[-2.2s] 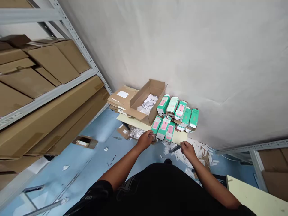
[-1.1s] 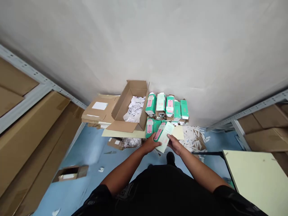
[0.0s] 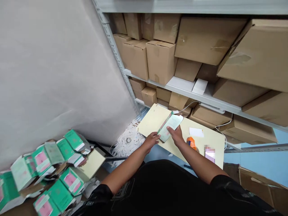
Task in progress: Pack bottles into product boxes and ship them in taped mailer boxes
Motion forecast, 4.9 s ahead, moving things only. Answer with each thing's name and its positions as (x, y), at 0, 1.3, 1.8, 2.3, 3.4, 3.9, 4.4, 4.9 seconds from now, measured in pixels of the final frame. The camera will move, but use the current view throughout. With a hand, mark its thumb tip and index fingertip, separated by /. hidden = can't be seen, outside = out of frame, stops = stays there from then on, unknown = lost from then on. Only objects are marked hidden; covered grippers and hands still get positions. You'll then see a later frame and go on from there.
green and white product box: (170, 126) (174, 127) (175, 128) (173, 129) hidden hidden (168, 114) (168, 114)
pink bottle: hidden (172, 123) (175, 124) (176, 118) (177, 113) (178, 109) (177, 113) (176, 113)
left hand: (161, 134)/(160, 134) (171, 127)/(174, 122) (173, 127)/(176, 123) (175, 122)/(175, 116) (168, 112)/(176, 123) (167, 110)/(176, 119) (167, 112)/(175, 119) (168, 114)/(173, 115)
right hand: (168, 126)/(172, 123) (170, 130)/(176, 122) (171, 130)/(176, 122) (170, 130)/(174, 123) (184, 107)/(181, 106) (182, 106)/(185, 104) (184, 105)/(184, 104) (180, 107)/(185, 107)

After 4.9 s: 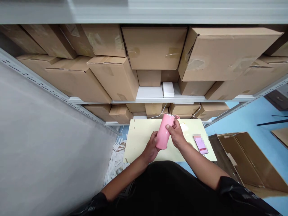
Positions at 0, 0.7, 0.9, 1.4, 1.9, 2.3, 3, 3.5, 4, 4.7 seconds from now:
green and white product box: (156, 135) (156, 135) (157, 139) (160, 140) (161, 140) (162, 140) (163, 139) (156, 136) (143, 123) (144, 121)
pink bottle: (165, 131) (166, 136) (171, 129) (165, 131) (163, 137) (162, 138) hidden hidden hidden hidden
left hand: (158, 138)/(161, 133) (155, 134)/(165, 137) (158, 138)/(158, 132) (161, 144)/(159, 133) (161, 145)/(159, 134) (160, 145)/(155, 132) (161, 144)/(160, 137) (153, 143)/(151, 134) (138, 128)/(137, 121) (138, 165)/(135, 161)
right hand: (166, 125)/(168, 120) (176, 124)/(172, 119) (180, 121)/(181, 116) (167, 129)/(170, 120) (161, 139)/(162, 134) (166, 141)/(167, 135) (164, 142)/(166, 137) (155, 142)/(154, 135) (140, 128)/(142, 122) (153, 140)/(152, 137)

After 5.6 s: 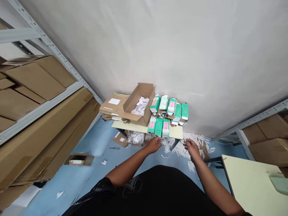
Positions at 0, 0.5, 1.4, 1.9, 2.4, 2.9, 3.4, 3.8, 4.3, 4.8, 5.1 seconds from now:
brown mailer box with white label: (113, 103) (113, 103) (113, 103) (113, 103) (94, 100) (102, 75) (217, 123) outside outside outside outside
left hand: (162, 144)/(162, 141) (152, 134)/(152, 132) unknown
right hand: (185, 141)/(185, 140) (168, 128)/(168, 127) (145, 124)/(146, 125) (140, 128)/(142, 129) (140, 130)/(141, 132) (145, 117)/(146, 119) (234, 156)/(241, 154) outside outside unknown

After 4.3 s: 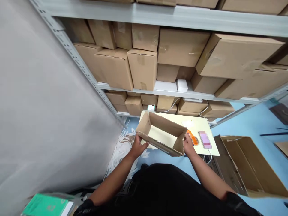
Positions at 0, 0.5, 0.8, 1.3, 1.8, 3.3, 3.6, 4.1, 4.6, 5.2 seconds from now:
brown mailer box with white label: (162, 134) (179, 135) (184, 134) (178, 128) (176, 127) (172, 132) (170, 133) stops
orange and blue tape dispenser: (193, 139) (193, 139) (193, 139) (193, 139) (193, 139) (190, 135) (180, 130) (171, 131) stops
left hand: (149, 143)/(144, 132) (163, 136)/(156, 124) (166, 133)/(163, 126) (164, 133)/(166, 133) (159, 121)/(159, 122) (167, 132)/(170, 133) (168, 130)/(170, 130) (166, 125)/(165, 127) stops

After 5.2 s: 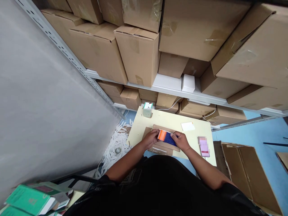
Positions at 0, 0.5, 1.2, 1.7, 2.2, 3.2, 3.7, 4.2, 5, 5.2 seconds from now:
brown mailer box with white label: (161, 146) (161, 146) (161, 146) (161, 146) (161, 146) (165, 141) (167, 140) (170, 139) (173, 138) (173, 139)
orange and blue tape dispenser: (167, 137) (167, 138) (167, 141) (171, 138) (167, 136) (168, 134) (167, 134) (189, 139) (194, 147) (194, 158)
left hand: (162, 133)/(161, 132) (162, 137)/(162, 136) (164, 139)/(164, 140) (155, 130)/(153, 134) (145, 128)/(146, 130) (157, 137)/(154, 126) (160, 145)/(161, 126) (159, 143)/(160, 125) stops
right hand: (171, 134)/(174, 140) (170, 134)/(174, 140) (171, 137)/(175, 143) (175, 134)/(180, 141) (170, 132)/(176, 139) (170, 131)/(172, 136) (168, 131)/(172, 135) (190, 135)/(195, 142) (190, 139)/(195, 145) (193, 149)/(196, 155)

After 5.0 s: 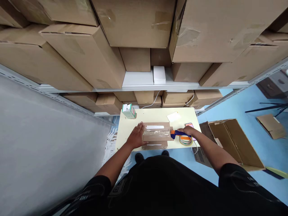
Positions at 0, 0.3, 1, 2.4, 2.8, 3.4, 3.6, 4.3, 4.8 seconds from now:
brown mailer box with white label: (156, 135) (155, 136) (154, 136) (153, 132) (153, 132) (154, 134) (154, 137) (153, 138) (133, 203)
orange and blue tape dispenser: (181, 136) (183, 147) (181, 133) stops
left hand: (148, 142)/(145, 125) (148, 141)/(144, 125) (143, 133)/(143, 131) (135, 134)/(137, 133) (135, 134)/(135, 134) (141, 146)/(140, 137) (141, 145)/(139, 136) (139, 145)/(141, 144) outside/(122, 206)
right hand: (177, 130)/(183, 133) (181, 138)/(185, 143) (170, 128)/(168, 134) (172, 131)/(170, 130) (172, 132)/(170, 131) (167, 139)/(168, 140) (168, 139)/(168, 140) (168, 136)/(170, 131) (148, 160)/(146, 150)

